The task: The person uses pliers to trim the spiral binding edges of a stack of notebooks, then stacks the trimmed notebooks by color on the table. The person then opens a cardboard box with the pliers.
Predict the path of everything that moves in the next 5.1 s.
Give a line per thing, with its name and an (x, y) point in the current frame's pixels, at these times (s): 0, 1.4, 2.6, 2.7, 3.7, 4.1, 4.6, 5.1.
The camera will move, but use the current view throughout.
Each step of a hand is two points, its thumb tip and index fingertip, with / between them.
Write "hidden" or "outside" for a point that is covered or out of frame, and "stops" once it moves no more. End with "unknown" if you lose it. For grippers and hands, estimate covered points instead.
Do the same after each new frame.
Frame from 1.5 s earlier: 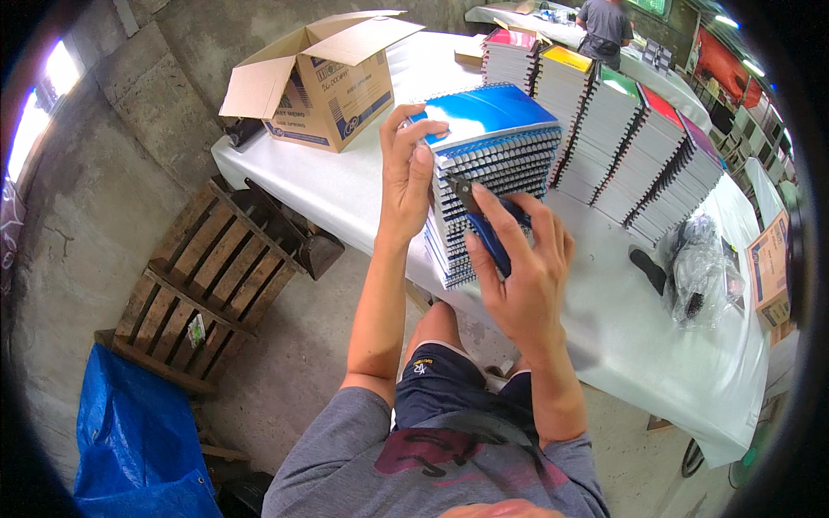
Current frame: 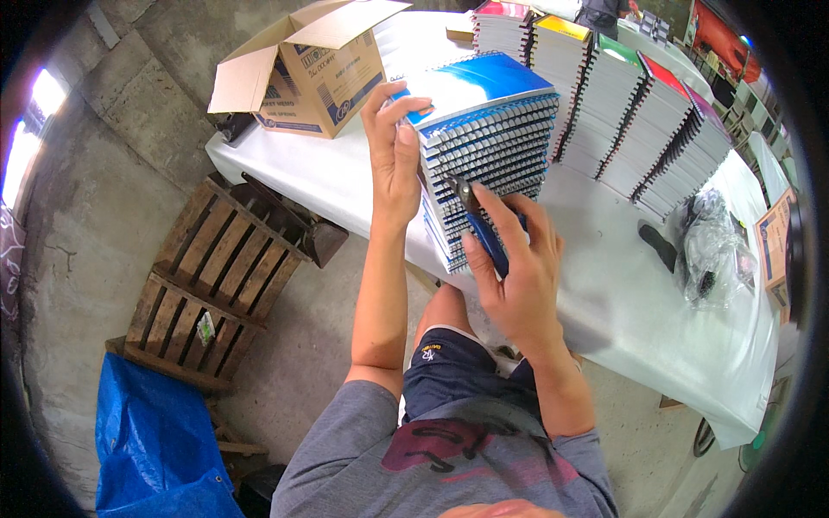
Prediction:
blue-handled pliers: (481, 223) (469, 225) (469, 244) (470, 244) (478, 244) (475, 240) (470, 247) (470, 247)
left hand: (405, 127)/(431, 104) (402, 124)/(428, 103) (397, 127)/(423, 106) (398, 127)/(424, 105) (398, 125)/(423, 101) (394, 126)/(418, 96) (394, 123)/(420, 96) (392, 125)/(413, 93)
right hand: (470, 240)/(479, 193) (466, 243)/(468, 199) (476, 246)/(459, 223) (475, 247)/(460, 222) (471, 260)/(477, 219) (472, 259)/(480, 216) (467, 262)/(471, 225) (464, 262)/(474, 222)

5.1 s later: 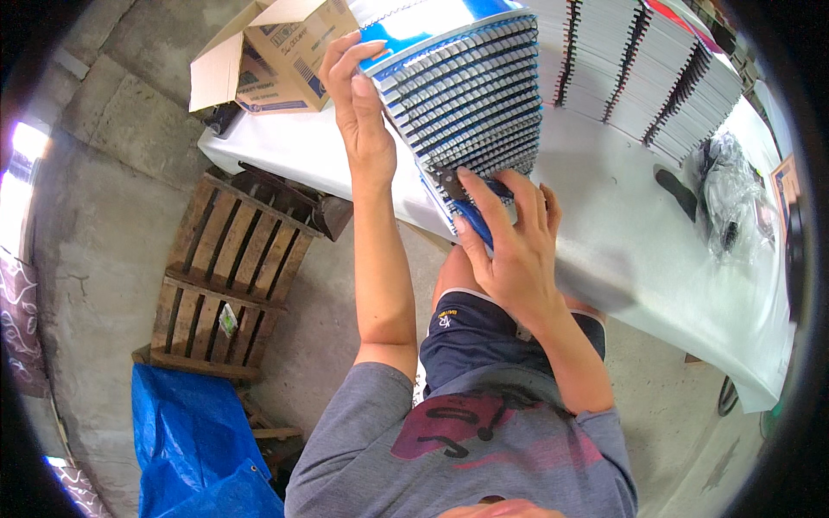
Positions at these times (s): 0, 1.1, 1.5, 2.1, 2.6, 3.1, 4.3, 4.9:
stack of blue spiral notebooks: (460, 93) (462, 96) (464, 108) (463, 105) (461, 102) (462, 108) (461, 112) (461, 116)
blue-handled pliers: (468, 207) (471, 208) (470, 216) (467, 214) (476, 222) (472, 224) (475, 229) (472, 235)
left hand: (354, 85)/(376, 48) (356, 84)/(368, 43) (345, 84)/(360, 41) unknown
right hand: (464, 224)/(468, 178) (468, 224)/(469, 181) (464, 224)/(456, 198) (469, 230)/(467, 189) (471, 234)/(473, 195) (465, 237)/(465, 199) (474, 242)/(476, 206) (467, 248)/(472, 215)

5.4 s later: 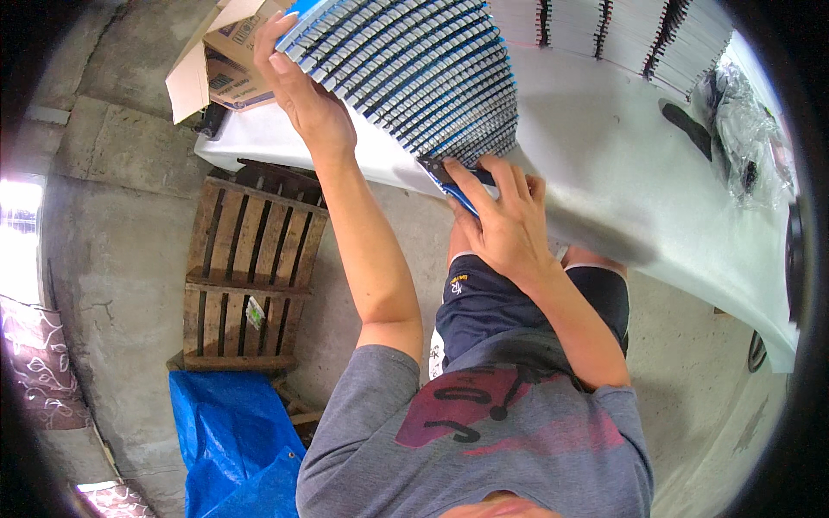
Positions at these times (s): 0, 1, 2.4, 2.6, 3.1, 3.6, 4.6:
stack of blue spiral notebooks: (417, 65) (418, 74) (416, 82) stops
blue-handled pliers: (456, 188) (465, 192) (466, 193) (467, 200) (467, 198) (472, 203) (474, 203)
right hand: (459, 206)/(452, 165) (467, 209)/(459, 170) (468, 210)/(458, 172) (463, 214)/(453, 183) (468, 210)/(459, 176) (465, 214)/(460, 179) (475, 218)/(466, 183)

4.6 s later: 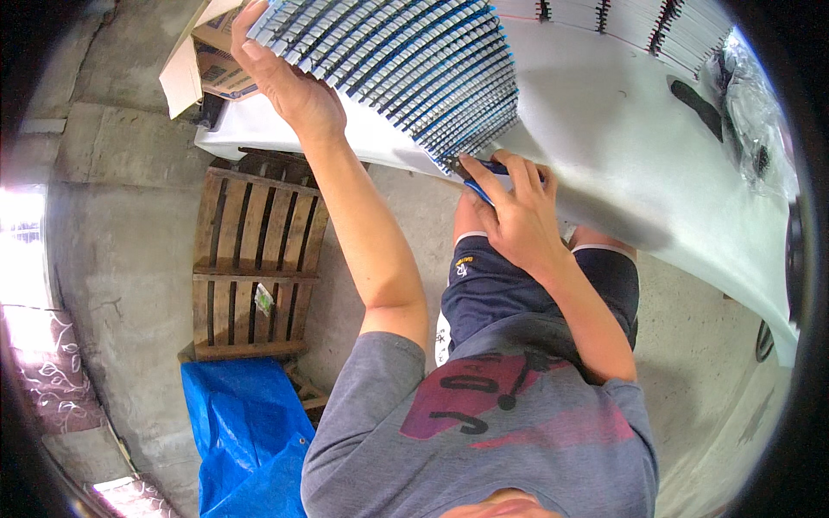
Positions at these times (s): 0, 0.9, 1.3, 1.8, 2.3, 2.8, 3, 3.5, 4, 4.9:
stack of blue spiral notebooks: (407, 65) (409, 65) (409, 70) (398, 33) (400, 26) (398, 29) (396, 30) (394, 38) (403, 61) (408, 64)
blue-handled pliers: (475, 183) (477, 183) (480, 165) (467, 190) (480, 187) (478, 188) (480, 189) (479, 189) (483, 191) (477, 179)
left hand: (237, 64)/(261, 13) (237, 59)/(260, 10) (235, 59)/(255, 10) (257, 63)/(272, 20) (344, 88)/(285, 17) (372, 47)/(280, 15) (373, 47)/(280, 15) (367, 48)/(260, 12) (342, 36)/(254, 14) (339, 37)/(254, 11)
right hand: (477, 199)/(466, 162) (481, 204)/(467, 170) (486, 193)/(460, 163) (467, 206)/(457, 188) (467, 194)/(462, 168) (470, 195)/(464, 168) (471, 196)/(465, 169) (473, 197)/(463, 168) (481, 207)/(475, 170) (473, 205)/(461, 169)

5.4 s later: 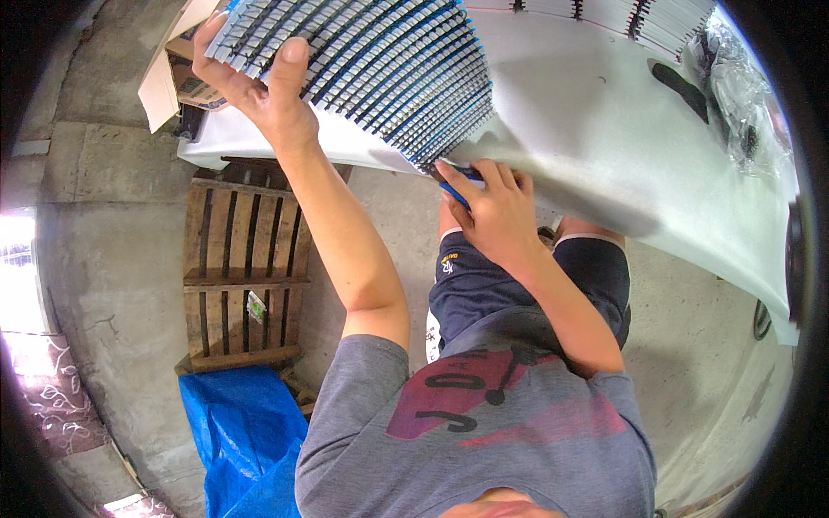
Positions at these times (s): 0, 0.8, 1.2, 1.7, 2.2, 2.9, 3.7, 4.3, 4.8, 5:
stack of blue spiral notebooks: (373, 67) (373, 69) (374, 67) (373, 73) (376, 72) (371, 77) (376, 33) (389, 30) (399, 27) (399, 27)
blue-handled pliers: (453, 183) (446, 183) (458, 182) (449, 187) (461, 184) (451, 192) (646, 155) (715, 158) stops
left hand: (297, 40)/(213, 24) (296, 43)/(214, 26) (297, 41)/(213, 26) (295, 40)/(212, 23) (294, 42)/(217, 24) (294, 45)/(214, 27) (327, 51)/(235, 24) (349, 50)/(257, 18) (239, 110)/(256, 58) (338, 78)/(369, 72)
right hand: (454, 200)/(444, 167) (449, 199)/(440, 172) (460, 202)/(449, 170) (451, 202)/(443, 174) (458, 203)/(448, 170) (447, 204)/(442, 191) (645, 169)/(648, 141) (586, 156)/(584, 132) (530, 185)/(529, 156) (483, 184)/(502, 140)

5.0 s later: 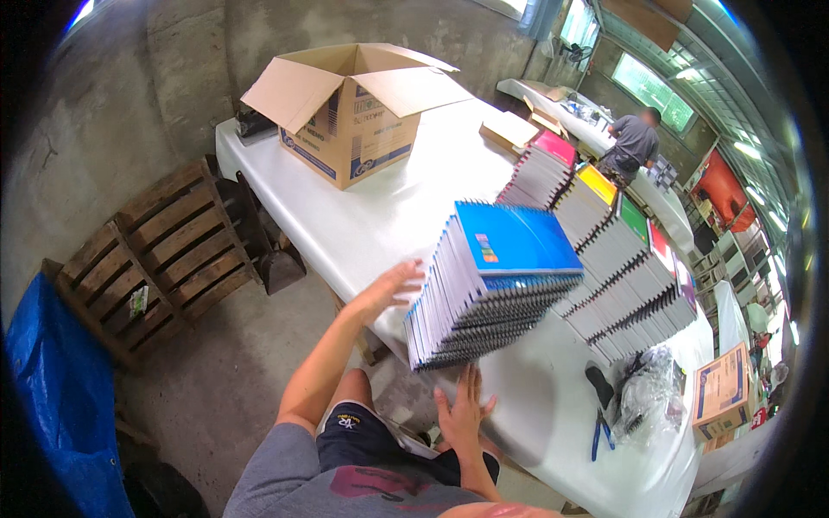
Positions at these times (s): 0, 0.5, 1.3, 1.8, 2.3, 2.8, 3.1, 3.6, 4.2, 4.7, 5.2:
stack of blue spiral notebooks: (490, 285) (482, 278) (461, 188) (480, 178) (478, 187) (481, 185) (496, 165) stops
large open cardboard box: (352, 111) (352, 111) (352, 111) (352, 111) (352, 111) (352, 111) (352, 111) (352, 111) (352, 111) (364, 113) (396, 97)
left hand: (413, 260)/(420, 263) (434, 269)/(441, 283) (421, 195)/(433, 210) (452, 196)/(459, 209) (442, 193)/(453, 207) (447, 197)/(457, 210) (446, 136)/(453, 153) (458, 127)/(468, 136) (361, 81)/(346, 64) (368, 157)/(366, 142) (385, 120)/(384, 112)
right hand: (436, 393)/(464, 372) (423, 376)/(430, 367) (435, 271)/(452, 249) (438, 298)/(455, 279) (436, 296)/(448, 282) (429, 293)/(444, 276) (437, 288)/(451, 276) (436, 287)/(449, 274) (449, 293)/(461, 278) (452, 294)/(464, 280) (459, 294)/(468, 282)

